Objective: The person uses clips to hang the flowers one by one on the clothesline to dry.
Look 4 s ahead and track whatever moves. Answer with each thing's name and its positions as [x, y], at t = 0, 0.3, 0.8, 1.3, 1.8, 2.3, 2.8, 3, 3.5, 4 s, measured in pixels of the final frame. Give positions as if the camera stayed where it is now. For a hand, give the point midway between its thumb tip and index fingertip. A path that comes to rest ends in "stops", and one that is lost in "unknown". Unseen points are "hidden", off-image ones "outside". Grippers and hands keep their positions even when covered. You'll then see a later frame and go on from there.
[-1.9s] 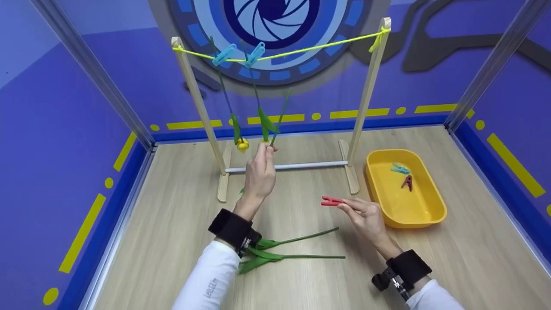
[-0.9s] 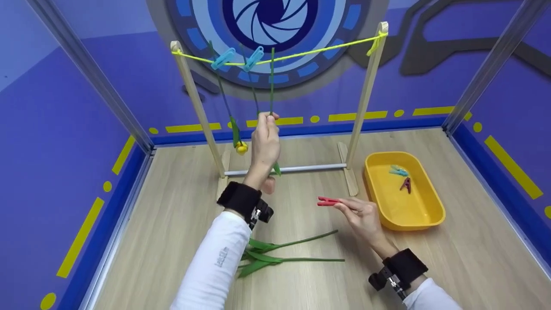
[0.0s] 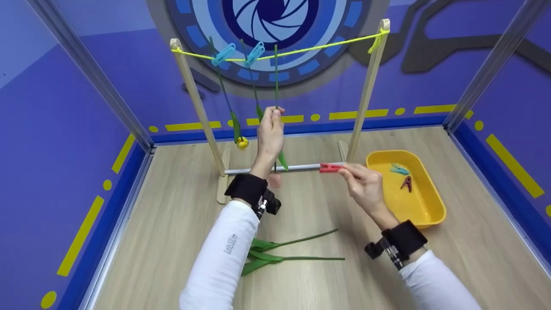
red clothespin: [331, 168] [329, 137] [311, 90] [301, 61] [289, 52] [281, 58] [280, 65] [279, 67] [279, 67] [280, 57]
right hand: [341, 173] [340, 140] [322, 93] [312, 60] [301, 54] [293, 58] [291, 62] [290, 65] [289, 64] [328, 91]

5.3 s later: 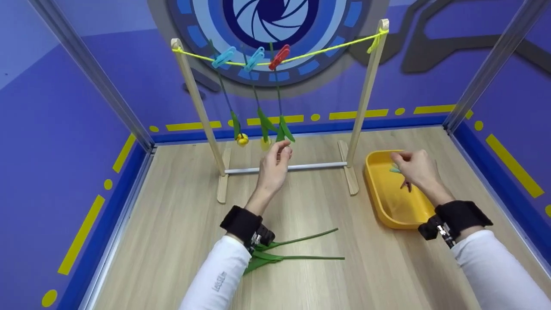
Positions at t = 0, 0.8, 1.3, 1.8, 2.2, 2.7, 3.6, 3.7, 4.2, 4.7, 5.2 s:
purple clothespin: [406, 185] hidden hidden [392, 186] [392, 190] [391, 195] [361, 183] [355, 186] [338, 197] [322, 209] [321, 214]
left hand: [292, 149] [316, 184] [315, 190] [317, 198] [318, 203] [316, 208] [305, 209] [305, 209] [300, 205] [314, 208] [320, 215]
right hand: [394, 159] [403, 186] [405, 190] [399, 196] [393, 202] [395, 205] [364, 190] [359, 193] [343, 202] [328, 214] [326, 219]

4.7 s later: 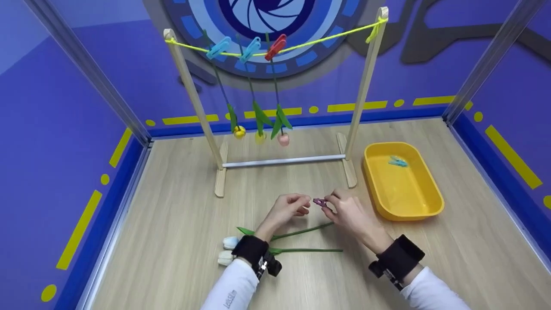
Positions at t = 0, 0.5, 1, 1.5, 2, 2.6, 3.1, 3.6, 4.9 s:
left hand: [312, 201] [318, 208] [315, 206] [311, 205] [311, 207] [307, 204] [302, 208] [305, 221] [297, 234]

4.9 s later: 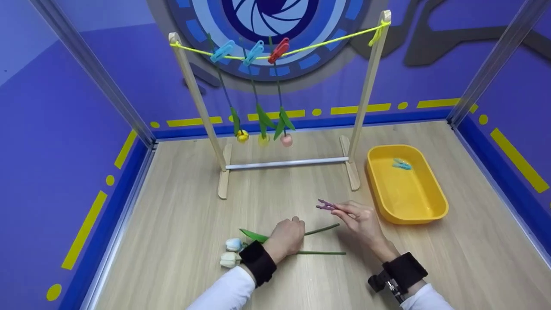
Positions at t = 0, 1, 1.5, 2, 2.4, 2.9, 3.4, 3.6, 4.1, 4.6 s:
purple clothespin: [326, 206] [334, 203] [334, 202] [333, 203] [333, 202] [332, 203] [334, 203] [334, 204] [336, 201] [336, 198]
light blue tulip: [282, 238] [276, 220] [268, 203] [278, 187] [287, 165] [291, 136] [292, 121] [292, 116] [295, 110] [294, 109]
left hand: [300, 236] [290, 223] [284, 201] [290, 185] [299, 162] [298, 136] [301, 119] [300, 113] [303, 107] [301, 106]
right hand: [335, 214] [341, 211] [342, 209] [342, 210] [341, 209] [341, 209] [343, 209] [343, 208] stops

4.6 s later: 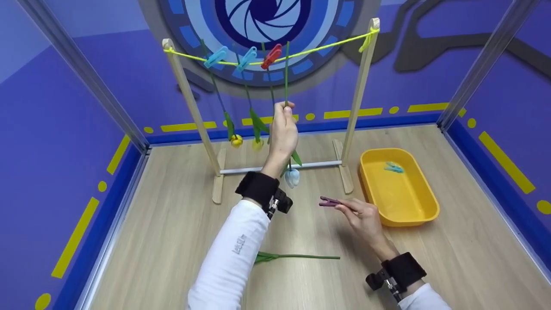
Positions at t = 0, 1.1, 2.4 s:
purple clothespin: [330, 201] [336, 148] [314, 48]
right hand: [338, 208] [347, 152] [328, 49]

